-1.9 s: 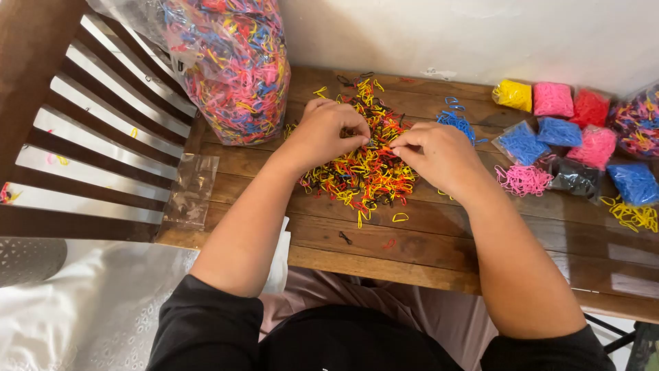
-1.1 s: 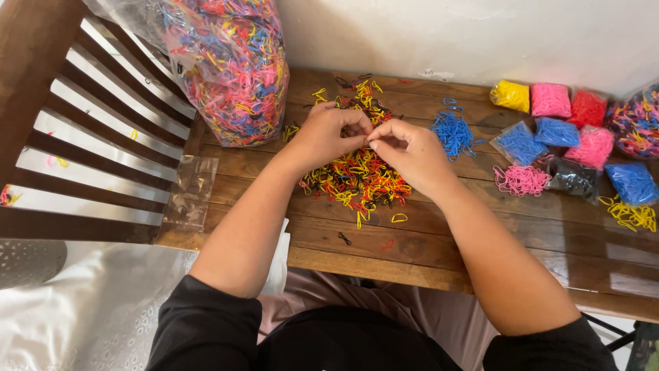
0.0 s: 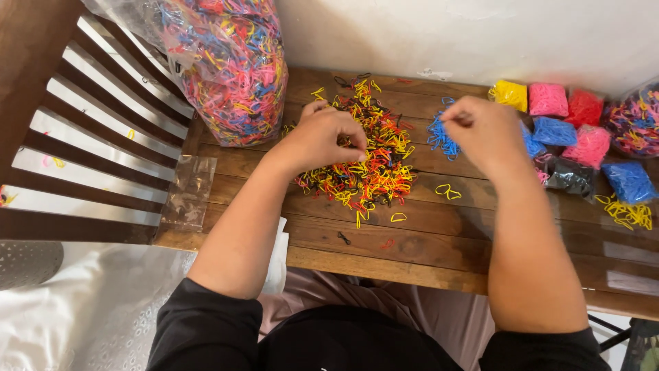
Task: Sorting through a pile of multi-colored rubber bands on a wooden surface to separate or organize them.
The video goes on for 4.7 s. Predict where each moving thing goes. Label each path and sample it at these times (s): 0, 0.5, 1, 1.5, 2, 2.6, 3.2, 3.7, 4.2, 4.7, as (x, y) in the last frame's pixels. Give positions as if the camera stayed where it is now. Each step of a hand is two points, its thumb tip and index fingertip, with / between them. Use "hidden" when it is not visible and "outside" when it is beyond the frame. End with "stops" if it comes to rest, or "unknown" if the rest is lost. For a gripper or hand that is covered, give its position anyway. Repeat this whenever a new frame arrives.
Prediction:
left hand: (364, 156)/(365, 150) (362, 156)/(358, 154) (360, 167)/(352, 161) (356, 177)/(348, 167) (347, 174)/(345, 172) (357, 147)/(353, 147) (357, 140)/(360, 135) (350, 151)/(357, 156) (345, 172)/(346, 169) (357, 142)/(359, 142)
right hand: (449, 124)/(446, 119) (444, 129)/(438, 127) (450, 123)/(449, 121) (459, 139)/(458, 132) (466, 133)/(461, 132) (470, 127)/(465, 125) (390, 160)/(388, 148) (382, 157)/(378, 150) (384, 157)/(377, 149) (382, 153)/(376, 143)

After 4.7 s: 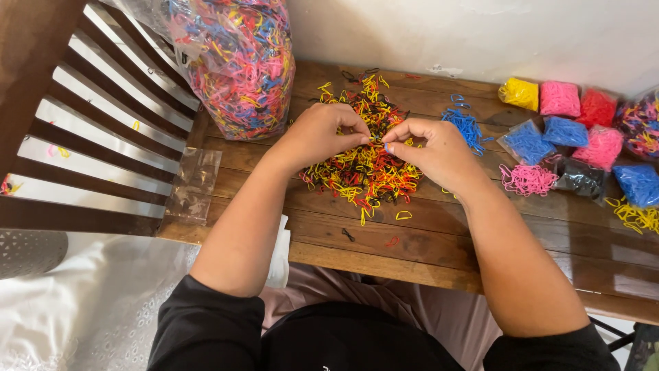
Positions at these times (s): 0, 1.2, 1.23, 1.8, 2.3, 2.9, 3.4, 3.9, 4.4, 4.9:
blue rubber band: (387, 147) (378, 147) (378, 147) (380, 140) (385, 138) (473, 119) hidden hidden hidden hidden
left hand: (365, 140)/(367, 140) (374, 151)/(375, 145) (374, 151)/(375, 145) (371, 145)/(374, 141) (371, 141)/(375, 137) (346, 124)/(350, 122) (338, 107)/(349, 106) (342, 108)/(347, 103) (338, 106)/(342, 106) (361, 140)/(360, 134)
right hand: (390, 151)/(384, 141) (383, 148)/(380, 138) (382, 148)/(379, 138) (387, 145)/(381, 132) (390, 139)/(386, 131) (484, 122)/(477, 120) (406, 184)/(409, 147) (394, 141)/(381, 124) (394, 157)/(390, 157) (370, 174)/(372, 170)

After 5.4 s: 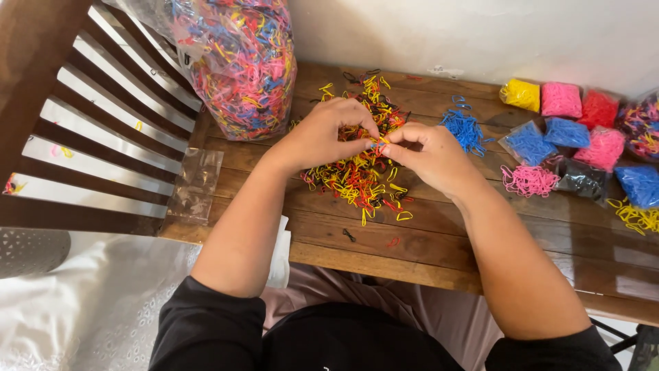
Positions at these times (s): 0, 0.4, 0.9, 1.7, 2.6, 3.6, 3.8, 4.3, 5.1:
pile of yellow, red and black rubber bands: (359, 167) (359, 167) (359, 167) (376, 156) (363, 152) (355, 141) (353, 141) (352, 148) (368, 159)
left hand: (372, 143)/(375, 139) (374, 147)/(373, 142) (370, 139)/(368, 133) (368, 156)/(372, 121) (360, 124)/(374, 104) (362, 104)/(365, 91) (365, 101)/(367, 93) (361, 96)/(371, 87) (372, 127)/(377, 123)
right hand: (385, 152)/(385, 150) (384, 152)/(382, 147) (379, 145)/(378, 123) (410, 130)/(411, 127) (382, 132)/(387, 119) (365, 149)/(355, 145) (359, 150)/(358, 140) (368, 159)/(361, 157) (380, 144)/(378, 139)

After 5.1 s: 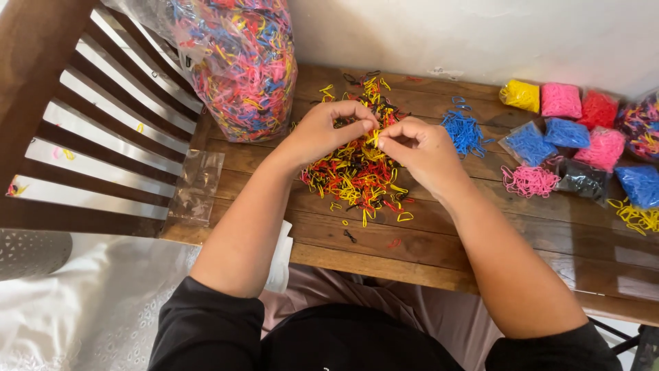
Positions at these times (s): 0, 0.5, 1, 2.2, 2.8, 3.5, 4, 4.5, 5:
left hand: (372, 127)/(378, 123) (361, 128)/(368, 122) (376, 148)/(366, 134) (372, 142)/(374, 137) (360, 119)/(363, 117) (361, 121)/(364, 116) stops
right hand: (381, 144)/(378, 139) (394, 132)/(388, 128) (441, 130)/(440, 128) (385, 133)/(382, 130) (474, 119)/(467, 113) (452, 121)/(450, 122) (442, 115)/(436, 111) (433, 115)/(437, 115) (415, 126)/(404, 118)

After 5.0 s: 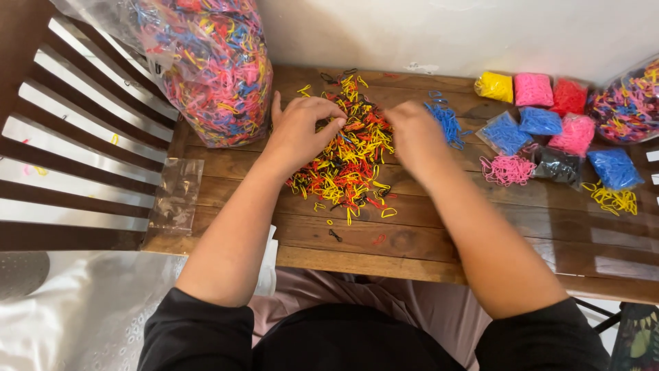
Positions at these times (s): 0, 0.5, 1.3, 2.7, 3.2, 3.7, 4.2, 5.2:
left hand: (341, 123)/(344, 119) (342, 125)/(345, 120) (344, 124)/(346, 119) (344, 124)/(346, 120) (343, 124)/(346, 121) (344, 125)/(346, 120) (342, 124)/(344, 121) (343, 140)/(346, 132)
right hand: (394, 123)/(383, 115) (417, 121)/(413, 119) (433, 121)/(436, 119) (443, 113)/(441, 111) (434, 112)/(431, 114) (458, 112)/(453, 107) (413, 126)/(407, 117) (386, 139)/(389, 137)

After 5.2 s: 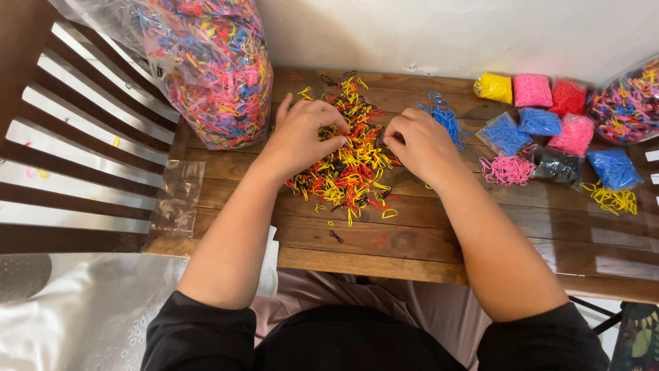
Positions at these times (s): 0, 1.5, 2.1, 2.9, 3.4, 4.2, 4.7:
small pile of blue rubber bands: (446, 122) (446, 122) (446, 122) (446, 122) (446, 122) (417, 128) (433, 131)
blue rubber band: hidden (380, 131) (354, 133) (354, 133) (458, 116) hidden hidden
left hand: (344, 141)/(347, 133) (338, 147)/(341, 137) (343, 135)/(345, 131) (343, 136)/(345, 133) (330, 123)/(337, 118) (328, 119)/(333, 113) (329, 118)/(332, 113)
right hand: (386, 140)/(389, 138) (393, 128)/(386, 124) (367, 139)/(359, 133) (366, 132)/(362, 128) (470, 112)/(462, 118) (394, 129)/(397, 107) (335, 168)/(333, 155)

